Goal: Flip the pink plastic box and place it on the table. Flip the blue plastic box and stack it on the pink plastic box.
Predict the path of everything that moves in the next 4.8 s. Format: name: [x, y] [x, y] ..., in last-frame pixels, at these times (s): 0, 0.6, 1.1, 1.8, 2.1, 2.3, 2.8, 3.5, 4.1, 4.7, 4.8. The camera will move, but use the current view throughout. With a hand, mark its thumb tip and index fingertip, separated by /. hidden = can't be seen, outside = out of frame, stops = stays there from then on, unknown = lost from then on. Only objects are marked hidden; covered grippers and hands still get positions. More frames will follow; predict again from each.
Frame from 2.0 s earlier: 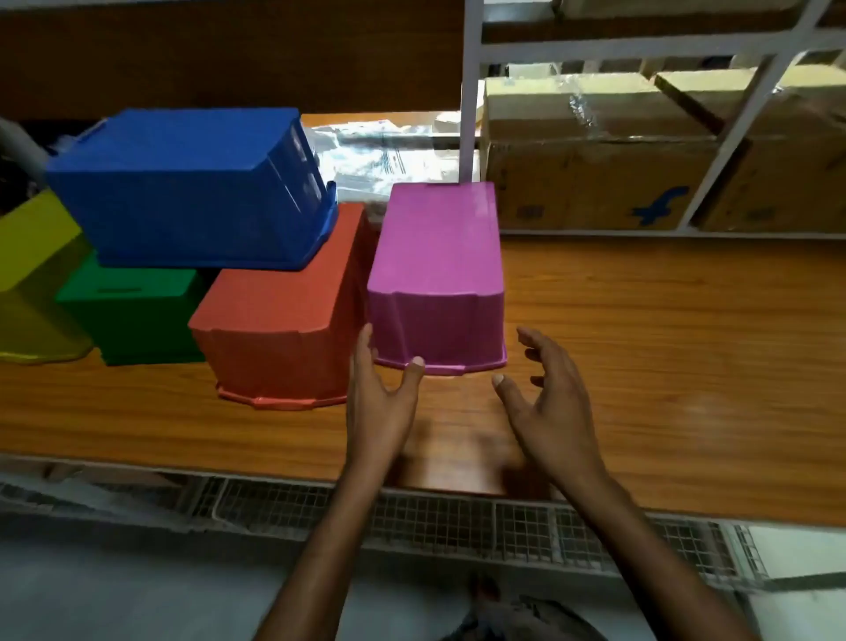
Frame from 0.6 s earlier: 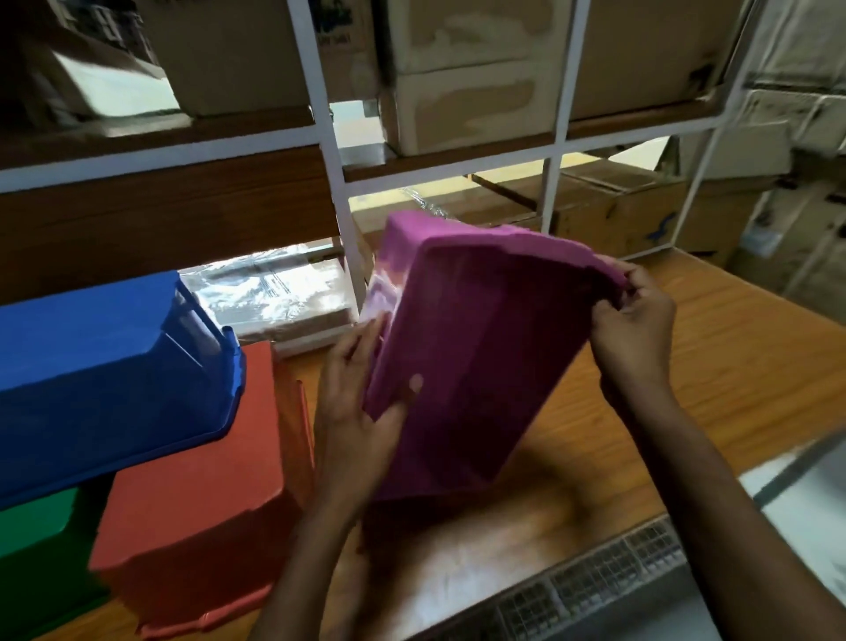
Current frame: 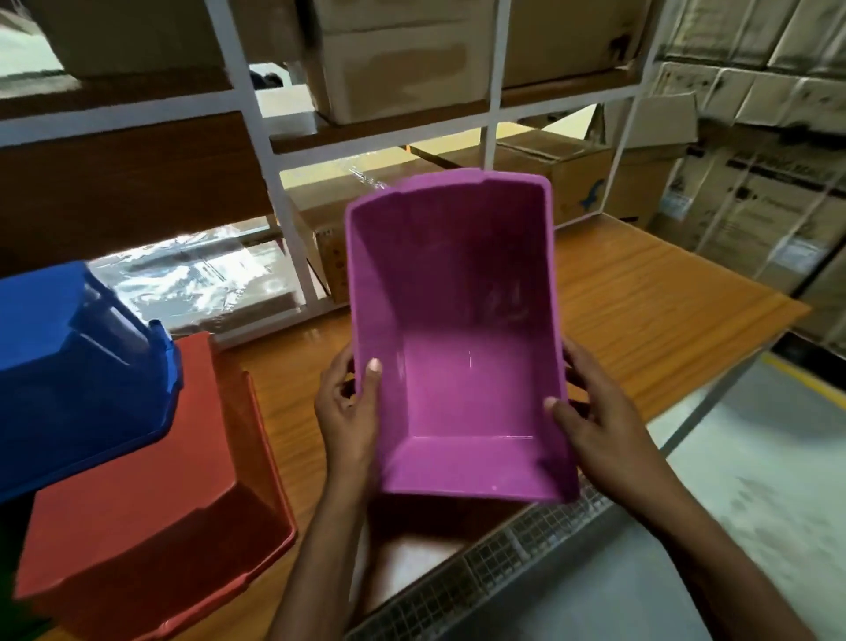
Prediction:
pink plastic box: [459, 337] [638, 344] [706, 346] [637, 266] [614, 258] [600, 257] [589, 264] [579, 254] stops
left hand: [377, 361]/[362, 337] [578, 328]/[588, 320] [716, 292]/[720, 295] [671, 233]/[660, 223] [656, 224]/[639, 218] [649, 223]/[632, 218] [645, 221]/[630, 223] [738, 306]/[721, 300] outside/[816, 408] outside/[835, 625] outside
right hand: [549, 398]/[540, 332] [767, 342]/[748, 311] [840, 307]/[807, 296] [752, 232]/[726, 219] [733, 219]/[707, 209] [724, 215]/[699, 207] [713, 210]/[695, 203] [798, 281]/[785, 279] outside/[841, 380] outside outside/[838, 593]

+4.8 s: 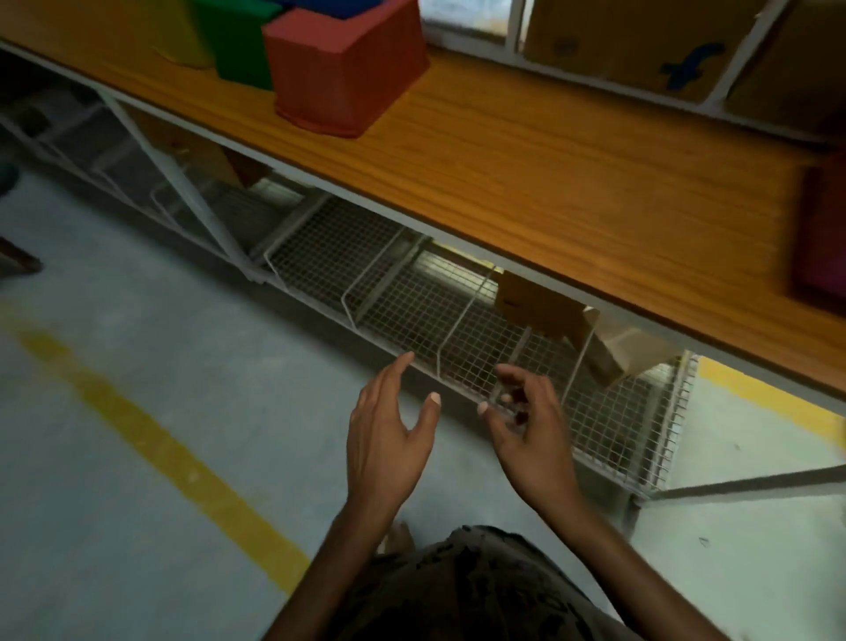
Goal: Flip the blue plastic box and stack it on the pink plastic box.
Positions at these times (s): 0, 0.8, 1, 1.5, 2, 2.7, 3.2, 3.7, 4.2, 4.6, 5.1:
blue plastic box: [337, 7] [337, 7] [337, 7] [337, 7] [337, 7] outside outside outside outside outside [483, 78]
left hand: [435, 394]/[411, 349] [288, 156]/[270, 132] [276, 97]/[261, 75] outside outside [255, 2]/outside outside outside outside outside outside
right hand: [483, 405]/[493, 368] [348, 155]/[358, 132] [334, 93]/[343, 67] outside outside outside outside outside outside outside outside

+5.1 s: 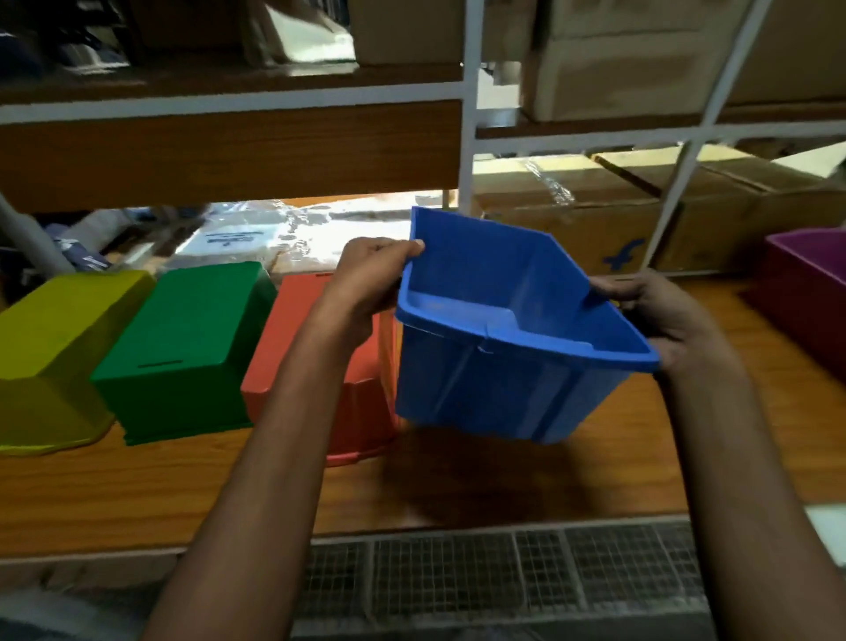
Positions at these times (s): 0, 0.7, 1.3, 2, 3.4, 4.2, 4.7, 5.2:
blue plastic box: [509, 330] [650, 540] outside outside outside [811, 246] [780, 286] [803, 279]
left hand: [423, 252]/[424, 262] [531, 549]/[537, 491] outside outside outside outside outside outside
right hand: [590, 291]/[563, 285] outside outside outside outside outside outside outside

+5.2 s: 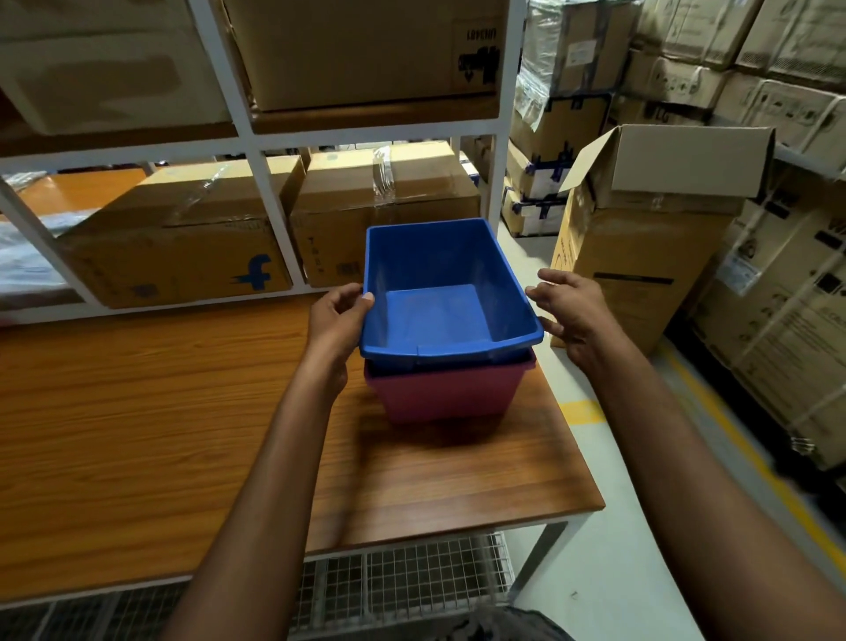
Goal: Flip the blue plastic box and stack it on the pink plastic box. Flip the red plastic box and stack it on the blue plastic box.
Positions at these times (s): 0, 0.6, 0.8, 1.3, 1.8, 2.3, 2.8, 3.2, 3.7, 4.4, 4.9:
left hand: [364, 293]/[358, 284] [379, 428]/[370, 409] [415, 527]/[404, 500] outside outside outside outside outside outside outside outside
right hand: [532, 296]/[538, 276] [517, 434]/[524, 411] [486, 542]/[493, 511] outside outside outside outside outside outside outside outside

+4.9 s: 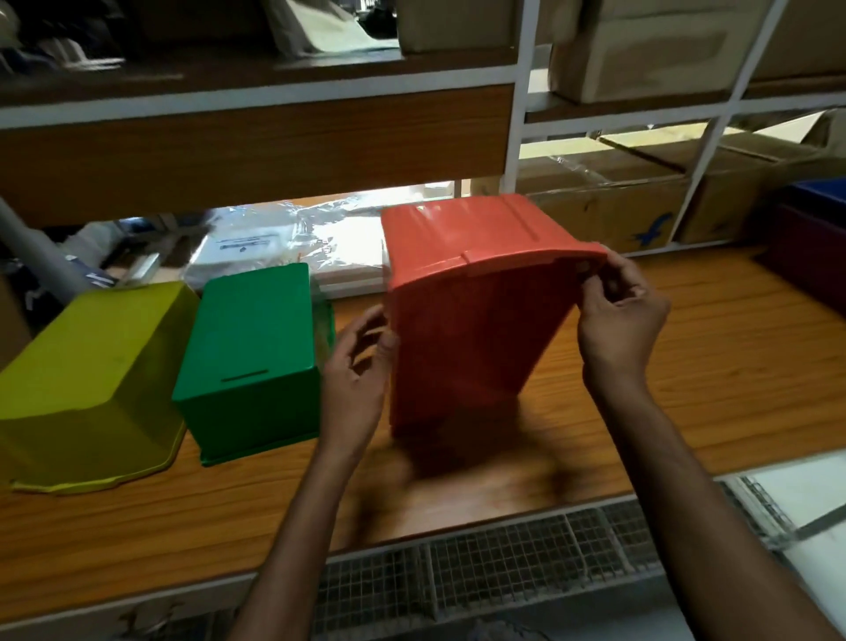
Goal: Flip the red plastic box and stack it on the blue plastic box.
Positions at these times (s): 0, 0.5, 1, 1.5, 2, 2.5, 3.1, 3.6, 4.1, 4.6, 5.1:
red plastic box: [476, 311] [477, 341] [426, 338] [467, 363] [570, 460] [789, 624] outside outside outside outside outside
left hand: [392, 334]/[386, 307] [386, 331]/[375, 314] [354, 347]/[343, 332] [383, 364]/[373, 332] [476, 426]/[468, 392] [706, 571]/[706, 522] outside outside outside outside outside
right hand: [585, 273]/[586, 249] [544, 344]/[555, 297] [514, 384]/[520, 300] [554, 368]/[555, 321] [683, 491]/[684, 433] outside outside outside outside outside outside

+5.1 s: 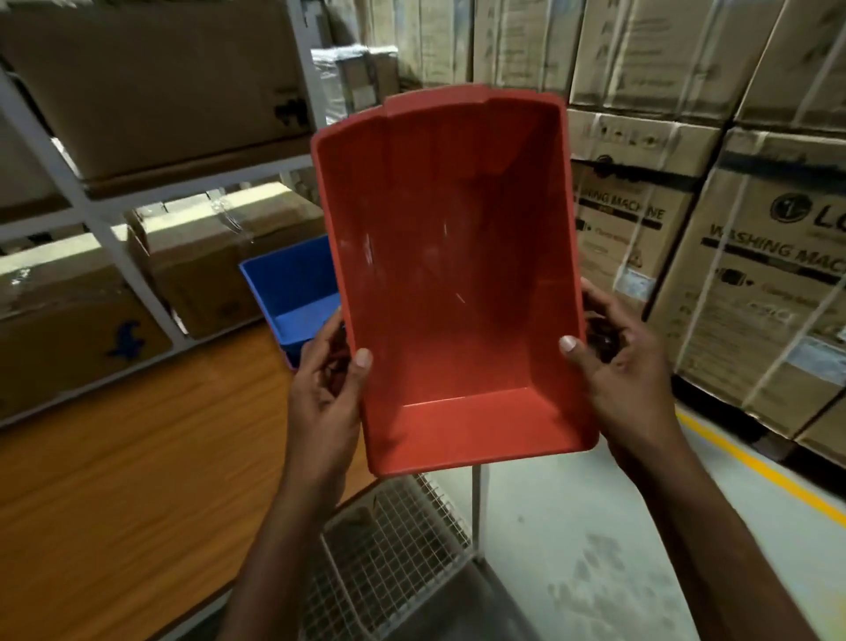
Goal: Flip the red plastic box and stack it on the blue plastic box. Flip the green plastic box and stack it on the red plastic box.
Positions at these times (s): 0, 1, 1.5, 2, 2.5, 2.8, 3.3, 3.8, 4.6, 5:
red plastic box: [456, 282] [309, 167] [314, 248] [327, 288] [328, 281] [329, 282] [329, 282] [329, 282] hidden hidden
left hand: [363, 347]/[344, 300] [251, 195]/[233, 170] [244, 236]/[249, 227] [260, 283]/[264, 281] [260, 302]/[255, 293] [263, 332]/[262, 323] [364, 469]/[352, 458] outside unknown
right hand: [561, 340]/[571, 274] [407, 184]/[399, 138] [376, 212]/[362, 195] [380, 251]/[368, 242] [402, 261]/[401, 258] [419, 283]/[416, 280] [441, 421]/[438, 424] outside/[443, 640] outside unknown

